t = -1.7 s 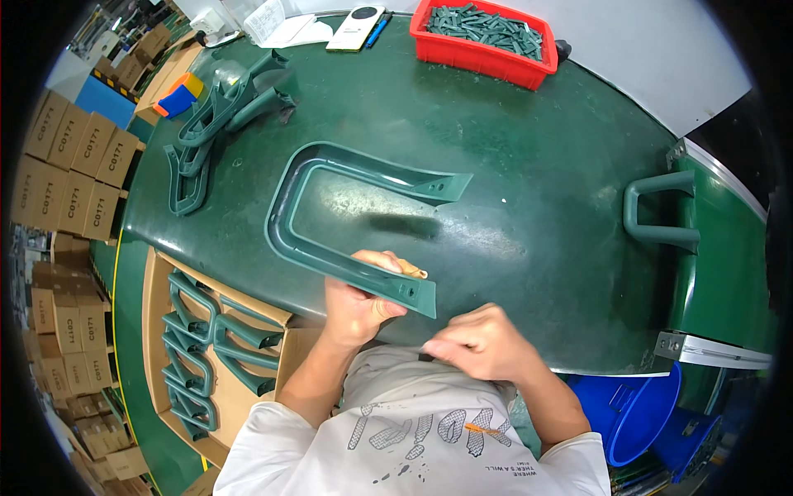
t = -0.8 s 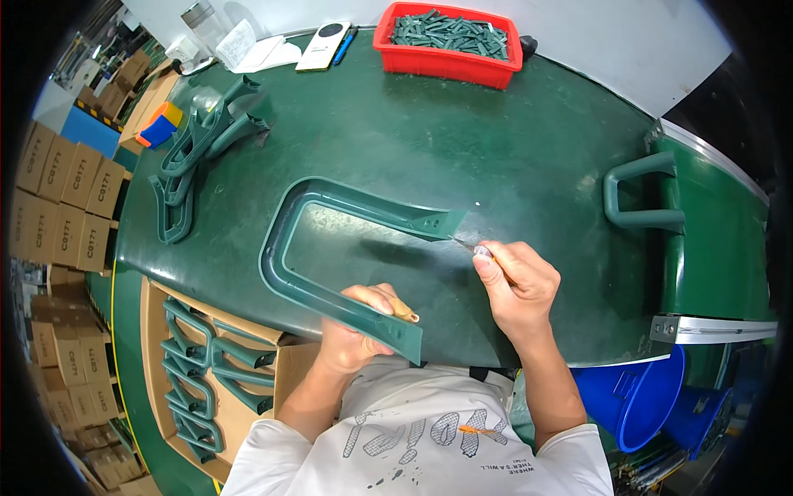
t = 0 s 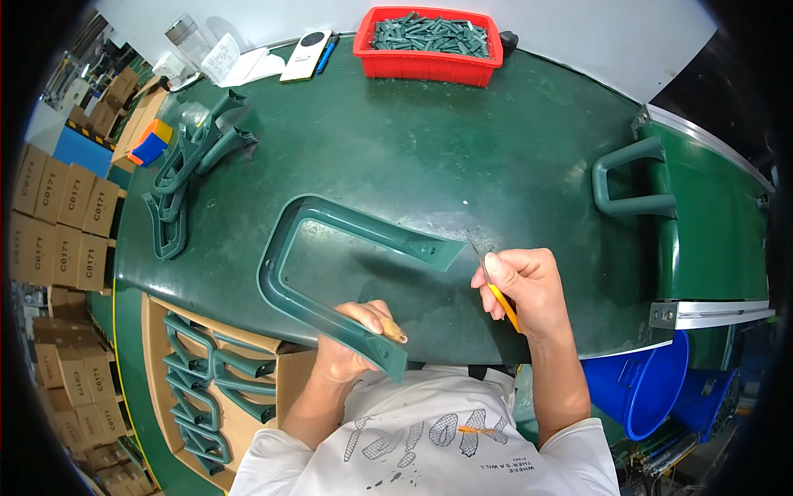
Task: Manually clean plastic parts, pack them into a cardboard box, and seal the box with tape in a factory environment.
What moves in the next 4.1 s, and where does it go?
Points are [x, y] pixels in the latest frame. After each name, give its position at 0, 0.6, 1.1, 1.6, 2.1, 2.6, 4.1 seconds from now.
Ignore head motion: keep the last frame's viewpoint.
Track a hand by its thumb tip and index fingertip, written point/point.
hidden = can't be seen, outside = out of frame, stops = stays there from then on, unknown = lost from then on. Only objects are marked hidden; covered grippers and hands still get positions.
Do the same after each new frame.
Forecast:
green U-shaped plastic part: [279, 244] [278, 245] [277, 247] [276, 248] [225, 266] [144, 352] [242, 447]
yellow utility knife: [494, 289] [491, 289] [490, 290] [488, 291] [518, 263] [541, 234] [536, 261]
left hand: [380, 371]/[375, 328] [377, 372]/[377, 328] [379, 373]/[376, 329] [374, 374]/[377, 328] [368, 296]/[349, 280] [239, 385]/[225, 390] [238, 441]/[232, 428]

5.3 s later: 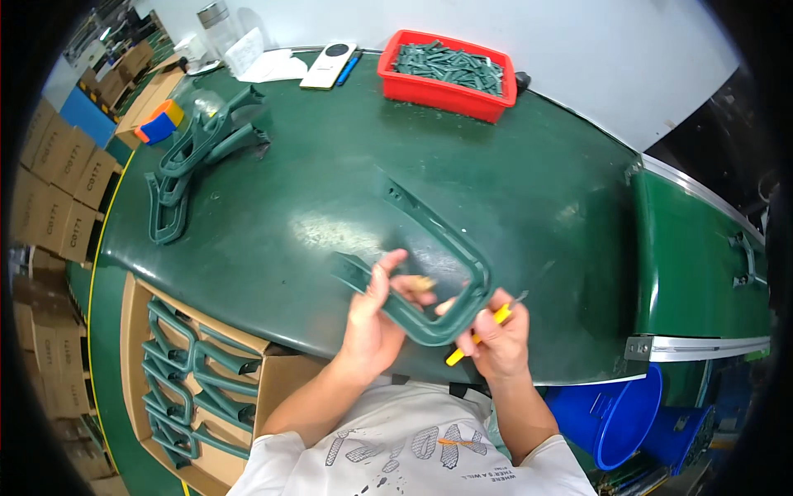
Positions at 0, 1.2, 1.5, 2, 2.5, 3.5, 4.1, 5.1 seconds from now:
green U-shaped plastic part: [461, 312] [414, 294] [402, 297] [406, 342] [443, 349] [325, 229] [251, 236] [247, 240]
yellow utility knife: [487, 326] [456, 308] [451, 314] [533, 186] [429, 381] [437, 315] [440, 320] [430, 330]
left hand: [382, 270]/[405, 265] [403, 316]/[393, 304] [368, 293]/[355, 280] [344, 274]/[344, 262] [383, 287]/[372, 245] [381, 318]/[378, 300] [378, 331]/[361, 294] [375, 341]/[361, 302]
right hand: [487, 308]/[463, 287] [425, 289]/[429, 301] [419, 304]/[419, 316] [500, 170]/[502, 162] [421, 323]/[406, 305] [438, 318]/[447, 311] [434, 325]/[437, 319] [423, 330]/[429, 329]

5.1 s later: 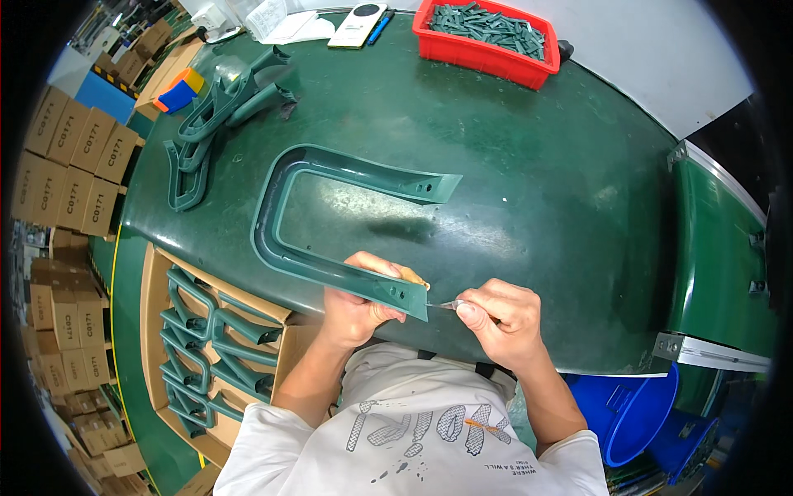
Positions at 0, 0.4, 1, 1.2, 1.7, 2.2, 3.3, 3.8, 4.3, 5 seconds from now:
green U-shaped plastic part: [269, 202] [278, 206] [283, 192] [289, 185] [297, 189] [302, 200] [297, 221] [301, 215] [293, 206] [186, 395]
yellow utility knife: [463, 306] [474, 276] [459, 329] [466, 318] [483, 289] [507, 254] [527, 290] [516, 308] [532, 229] [536, 232]
left hand: [405, 316]/[392, 272] [422, 329]/[413, 286] [414, 315]/[405, 273] [408, 299]/[399, 259] [405, 288]/[402, 253] [418, 332]/[413, 284] [389, 382]/[401, 334] [396, 371]/[408, 325] [395, 316]/[381, 291] [241, 405]/[248, 416]
right hand: [456, 306]/[463, 305] [469, 279]/[471, 279] [459, 321]/[466, 343] [434, 363]/[446, 363] [470, 295]/[484, 279] [499, 258]/[507, 248] [532, 239]/[508, 261] [514, 271]/[498, 304] [529, 186]/[512, 197] [524, 202]/[512, 199]

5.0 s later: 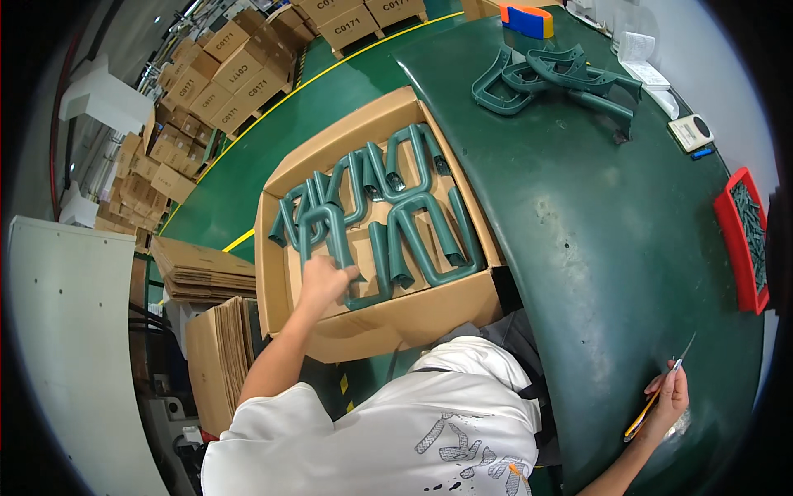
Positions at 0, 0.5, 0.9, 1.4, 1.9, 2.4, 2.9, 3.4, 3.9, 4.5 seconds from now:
green U-shaped plastic part: [321, 212] [345, 223] [342, 228] stops
green U-shaped plastic part: hidden hidden hidden hidden hidden hidden [603, 421] [621, 396] [635, 389] [664, 377]
yellow utility knife: [655, 397] [649, 403] [675, 439] [656, 443] hidden [674, 465] [659, 435] [626, 423] [644, 413] [611, 414]
left hand: [354, 268]/[345, 279] [359, 232]/[337, 258] [512, 253]/[496, 265] [555, 117]/[562, 90] [536, 85]/[546, 59] [631, 166]/[649, 153] [678, 398]/[667, 395] [664, 312]/[649, 330] [664, 355]/[661, 343] [625, 339]/[624, 333]
right hand: [672, 370]/[668, 361] [666, 375]/[664, 365] [676, 412]/[690, 404] [657, 436]/[663, 432] unknown

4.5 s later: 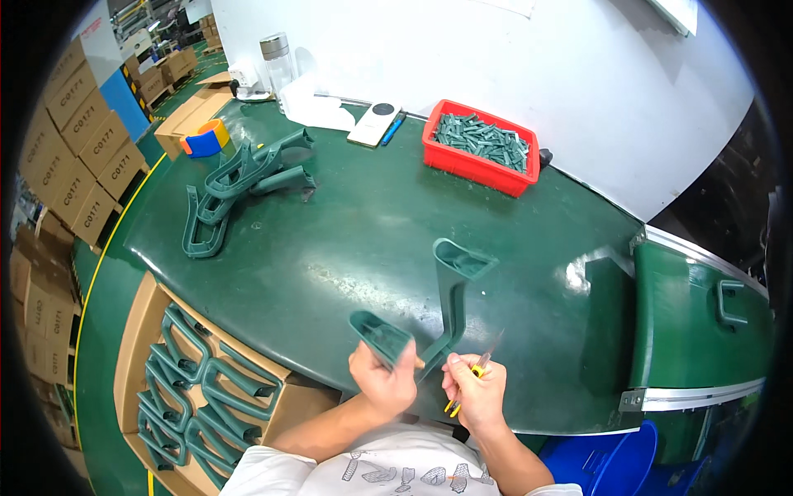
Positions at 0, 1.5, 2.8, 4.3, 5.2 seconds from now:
green U-shaped plastic part: [436, 355] [358, 297] [336, 272] [344, 287] [354, 291]
yellow utility knife: [473, 374] [452, 370] [456, 371] [448, 385] [486, 339]
left hand: [407, 342]/[401, 339] [405, 368]/[403, 343] [400, 371]/[398, 347] [413, 393]/[404, 357] [411, 405]/[404, 369]
right hand: [451, 358]/[444, 369] [447, 373]/[456, 366] [450, 375]/[458, 371] [451, 377]/[448, 399] [477, 338]/[482, 332]

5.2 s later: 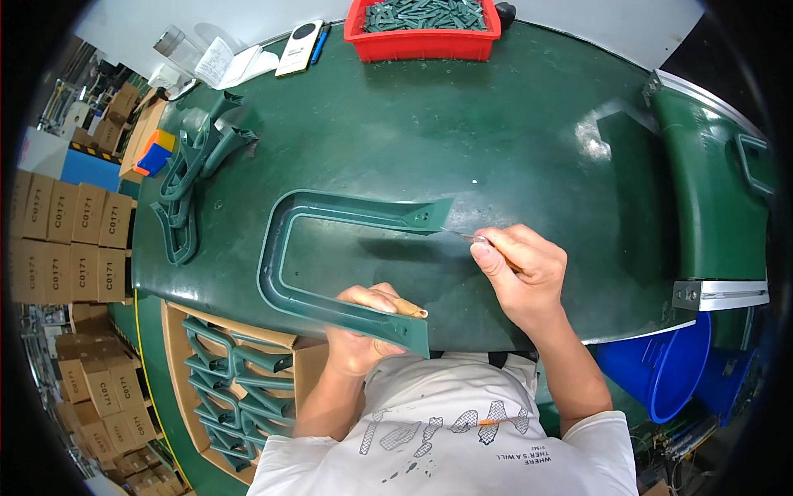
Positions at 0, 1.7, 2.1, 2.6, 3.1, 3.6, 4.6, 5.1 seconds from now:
green U-shaped plastic part: [273, 248] [281, 256] [196, 309] [241, 470] [251, 457] [318, 489] hidden hidden
green U-shaped plastic part: [745, 161] [745, 161] hidden hidden hidden hidden [741, 152] [695, 112]
yellow utility knife: [488, 246] [482, 263] [530, 214] [541, 206] [538, 207] [534, 208] [735, 181] [653, 210]
left hand: [408, 354]/[392, 309] [403, 364]/[391, 320] [293, 347]/[278, 338] [287, 486]/[289, 494] [293, 473]/[292, 480] [277, 494]/[272, 483] [364, 305]/[376, 306] [427, 277]/[431, 272]
right hand: [475, 247]/[481, 237] [474, 266]/[481, 301] [514, 175]/[501, 176] [519, 174]/[503, 170] unknown

